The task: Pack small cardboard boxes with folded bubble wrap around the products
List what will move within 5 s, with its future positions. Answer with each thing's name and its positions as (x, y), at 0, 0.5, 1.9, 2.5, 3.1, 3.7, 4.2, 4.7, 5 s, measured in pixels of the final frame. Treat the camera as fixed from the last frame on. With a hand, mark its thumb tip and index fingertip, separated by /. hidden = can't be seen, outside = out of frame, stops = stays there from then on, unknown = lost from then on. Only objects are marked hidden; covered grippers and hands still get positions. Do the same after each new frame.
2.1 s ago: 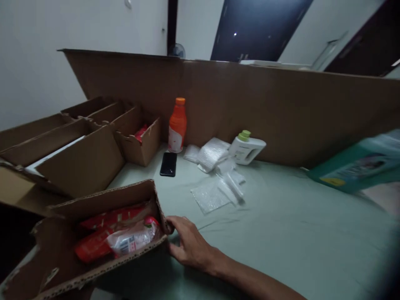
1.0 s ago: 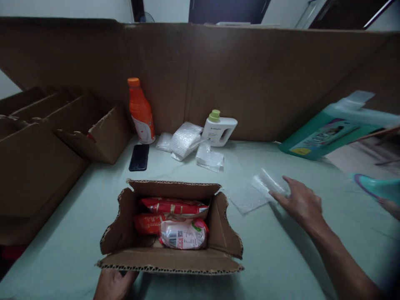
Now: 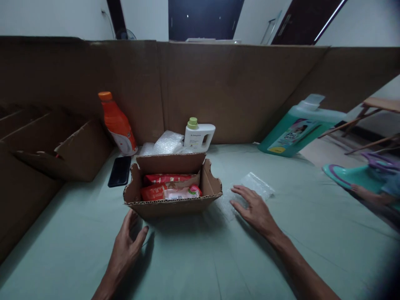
cardboard box with red and clear snack packs: (172, 190) (172, 190) (172, 190) (178, 180) (179, 163) stops
long bubble wrap strip: (247, 192) (248, 214) (172, 250) (184, 249) (176, 251) (192, 297) (189, 293) (188, 270) (185, 268)
left hand: (146, 225)/(138, 209) (153, 263)/(157, 247) (153, 266)/(160, 242) (157, 204)/(151, 186) (120, 260)/(120, 246) (166, 214)/(179, 193) outside outside/(177, 278) (170, 285)/(174, 260)
right hand: (230, 201)/(227, 191) (260, 203)/(258, 203) (187, 255)/(179, 241) (196, 199)/(198, 187) (217, 228)/(217, 220) outside outside outside (209, 295)/(203, 275)

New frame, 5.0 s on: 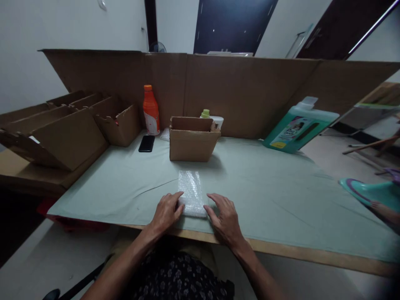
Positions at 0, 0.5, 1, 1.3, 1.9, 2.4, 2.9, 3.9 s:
long bubble wrap strip: (192, 196) (190, 191) (189, 187) (189, 189) (223, 150) (197, 141) (195, 140) hidden
left hand: (181, 205)/(184, 194) (179, 199)/(184, 190) (180, 193)/(183, 182) (180, 189)/(181, 177) (183, 143)/(187, 145) (184, 142)/(187, 142) (184, 142)/(188, 142) (184, 149)/(178, 137)
right hand: (206, 207)/(203, 199) (201, 196)/(196, 190) (196, 192)/(190, 186) (195, 188)/(192, 186) (228, 148)/(228, 146) (208, 139)/(209, 143) (202, 140)/(202, 141) (209, 150)/(212, 149)

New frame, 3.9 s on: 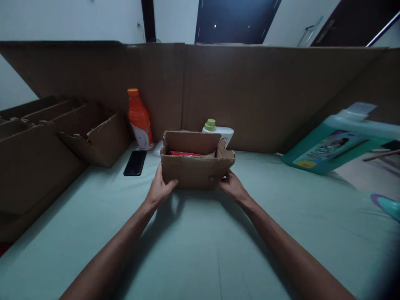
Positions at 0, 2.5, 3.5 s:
left hand: (178, 178)/(171, 159) (168, 267)/(176, 245) (144, 173)/(139, 159)
right hand: (213, 178)/(216, 175) (211, 238)/(205, 222) (152, 203)/(146, 197)

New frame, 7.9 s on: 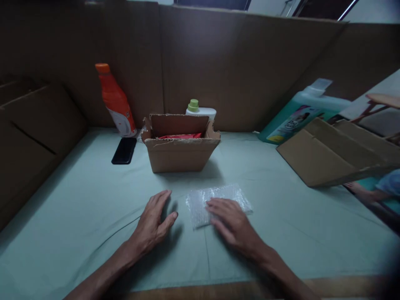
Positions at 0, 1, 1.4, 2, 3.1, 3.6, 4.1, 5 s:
short bubble wrap sheet: (217, 205) (161, 226) (161, 230) (168, 228) (171, 235) (167, 247) (179, 246) (161, 136)
left hand: (170, 213)/(170, 192) (129, 271)/(150, 243) (145, 245)/(154, 238) (155, 237)/(158, 211) (160, 231)/(160, 213) (163, 245)/(164, 212) (174, 240)/(179, 231) (154, 159)/(160, 152)
right hand: (209, 224)/(199, 215) (185, 233)/(174, 220) (174, 242)/(168, 230) (178, 241)/(173, 229) (179, 230)/(177, 221) (180, 243)/(178, 210) (189, 242)/(181, 214) (170, 132)/(165, 129)

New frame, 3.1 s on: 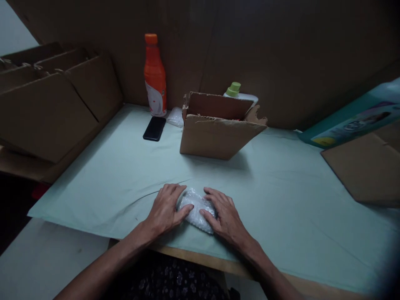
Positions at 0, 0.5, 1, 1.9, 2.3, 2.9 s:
cardboard box with red snack bags: (219, 128) (219, 128) (219, 128) (221, 123) (221, 119) (219, 120)
short bubble wrap sheet: (198, 210) (194, 219) (208, 219) (203, 115) (195, 122) (194, 118)
left hand: (188, 204)/(187, 189) (190, 216)/(191, 190) (204, 213)/(208, 207) (191, 138)/(198, 132) (190, 137)/(198, 131) (183, 135)/(171, 112)
right hand: (203, 208)/(203, 200) (205, 219)/(206, 190) (220, 218)/(208, 194) (212, 112)/(207, 109) (194, 127)/(193, 123) (251, 111)/(248, 111)

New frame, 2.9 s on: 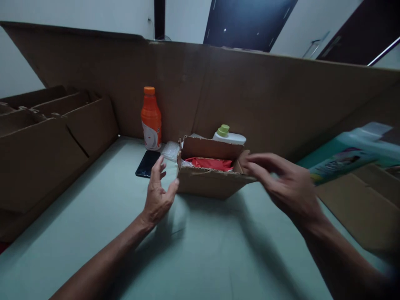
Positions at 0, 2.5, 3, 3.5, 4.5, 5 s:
cardboard box with red snack bags: (211, 169) outside hidden hidden hidden hidden
cardboard box with white carton: (38, 163) (38, 163) (38, 163) (38, 163) (9, 171) (114, 208)
left hand: (175, 181)/(164, 157) (199, 280)/(196, 251) (195, 278)/(197, 257) (179, 298)/(187, 267) outside outside/(34, 269)
right hand: (241, 166)/(238, 163) outside unknown

